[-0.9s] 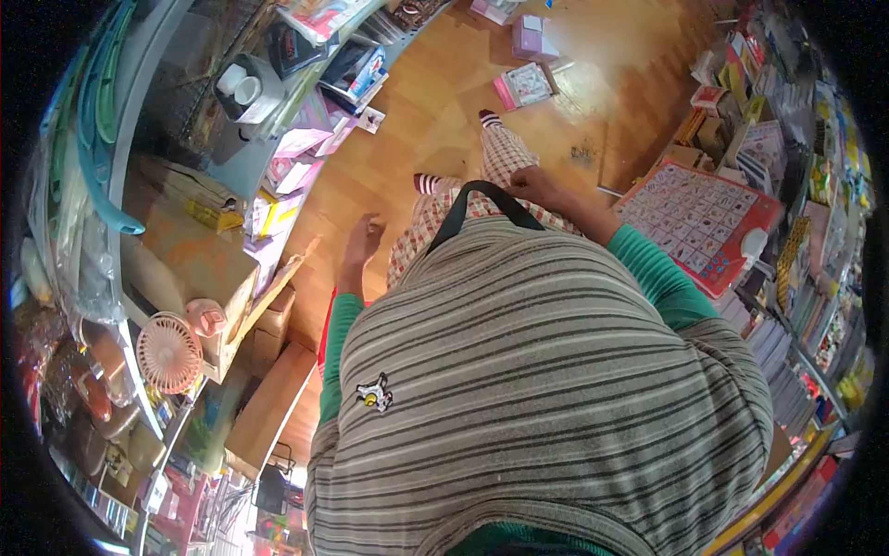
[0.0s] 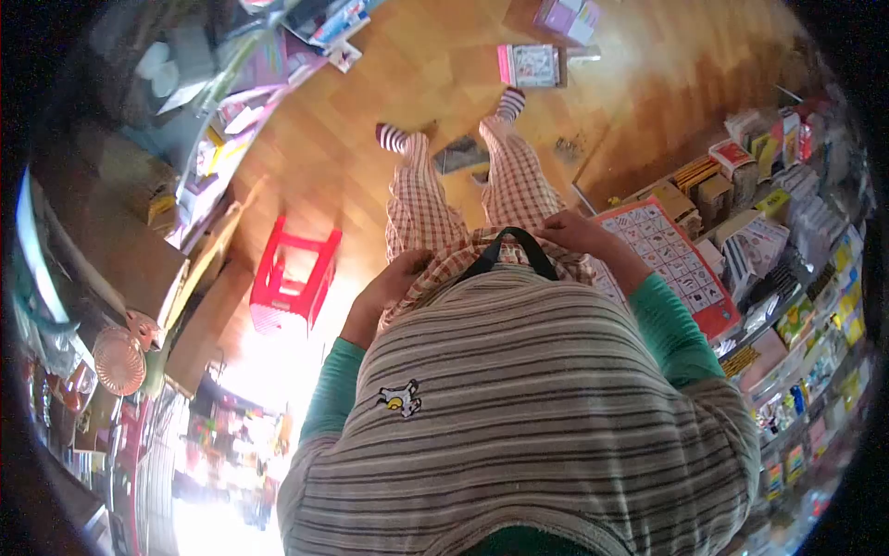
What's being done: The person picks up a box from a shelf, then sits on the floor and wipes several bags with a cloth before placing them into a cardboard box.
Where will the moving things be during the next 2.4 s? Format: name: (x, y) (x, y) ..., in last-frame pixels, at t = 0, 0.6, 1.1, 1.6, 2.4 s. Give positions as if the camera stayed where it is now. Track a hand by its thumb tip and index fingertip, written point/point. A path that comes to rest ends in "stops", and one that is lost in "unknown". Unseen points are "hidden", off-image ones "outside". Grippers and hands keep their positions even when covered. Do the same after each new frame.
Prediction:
gray cloth: (460, 154) (460, 154) (460, 154) (455, 148) (452, 126)
left hand: (436, 278)/(439, 260) (418, 215)/(419, 220) (406, 194)/(401, 185) (417, 220)/(410, 213) (416, 200)/(406, 192)
right hand: (537, 234)/(551, 239) (563, 158)/(567, 168) (487, 145)/(494, 149) (464, 159)/(471, 156) (449, 138)/(454, 142)

